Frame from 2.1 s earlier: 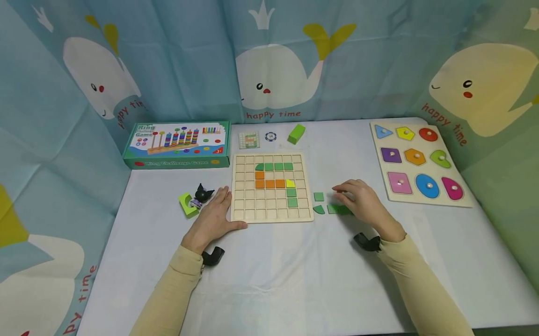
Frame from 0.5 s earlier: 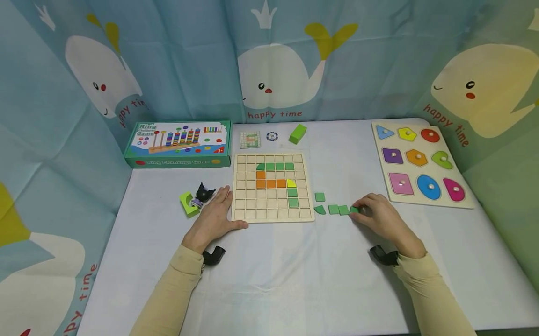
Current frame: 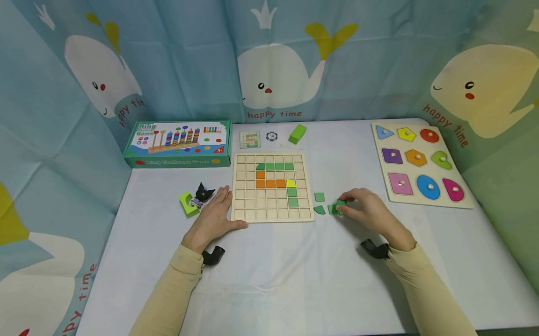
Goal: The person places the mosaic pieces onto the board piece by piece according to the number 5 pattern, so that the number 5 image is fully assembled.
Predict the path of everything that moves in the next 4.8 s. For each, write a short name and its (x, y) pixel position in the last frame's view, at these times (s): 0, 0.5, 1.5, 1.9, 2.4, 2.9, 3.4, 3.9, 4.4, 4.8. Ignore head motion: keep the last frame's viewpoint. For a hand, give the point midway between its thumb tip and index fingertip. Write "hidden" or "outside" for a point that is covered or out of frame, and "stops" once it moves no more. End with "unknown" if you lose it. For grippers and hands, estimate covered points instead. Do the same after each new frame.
green quarter-circle tile: (341, 203) (308, 208) (294, 212) stops
green square tile: (343, 210) (343, 210) (343, 210) (343, 210) (343, 210) (343, 210) (343, 210) (339, 203) (314, 204) (295, 212)
right hand: (350, 205) (317, 211) (303, 216) (302, 215) (323, 199) (352, 205) (354, 213) (350, 205) (325, 206) (305, 213)

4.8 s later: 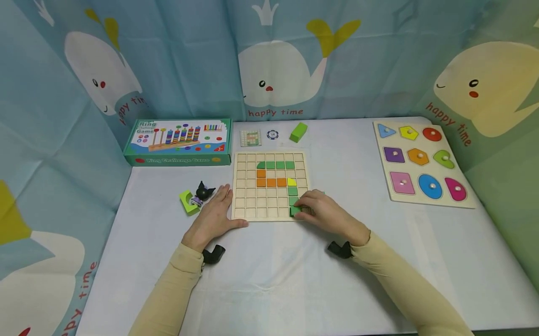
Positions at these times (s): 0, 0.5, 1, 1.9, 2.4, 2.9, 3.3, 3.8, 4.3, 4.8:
green square tile: (296, 211) (284, 213) stops
green square tile: (334, 209) (334, 209) (334, 209) (334, 209) (334, 209) (335, 209) (335, 205) (318, 202) (294, 207) (277, 209)
right hand: (306, 213) (295, 214) (294, 214) (312, 202) (341, 202) (345, 209) (346, 207) (330, 205) (305, 209) (288, 211)

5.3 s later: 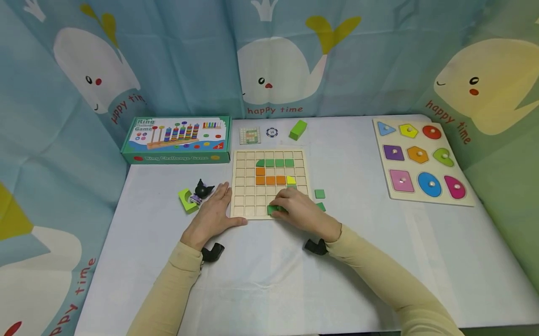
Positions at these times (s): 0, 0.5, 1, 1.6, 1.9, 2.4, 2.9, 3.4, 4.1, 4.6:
green quarter-circle tile: (321, 206) (321, 206) (321, 206) (321, 206) (319, 207) (320, 206) (309, 203) (284, 204) (262, 209) (261, 209)
right hand: (282, 212) (282, 213) (289, 208) (329, 204) (330, 207) (331, 208) (321, 205) (295, 206) (272, 212) (271, 214)

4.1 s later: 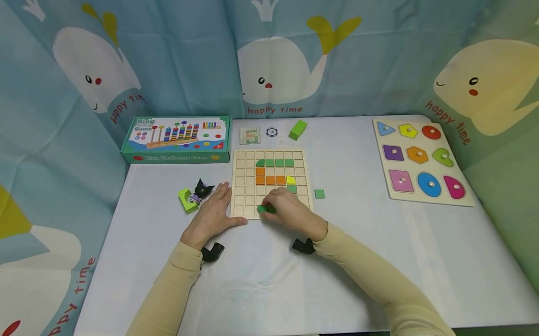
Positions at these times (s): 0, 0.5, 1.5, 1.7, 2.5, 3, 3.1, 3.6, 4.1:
green square tile: (319, 194) (319, 194) (319, 194) (320, 194) (320, 194) (308, 188) (303, 187) (279, 194) (262, 199)
right hand: (272, 212) (271, 214) (319, 193) (328, 195) (329, 196) (317, 190) (312, 190) (289, 196) (272, 201)

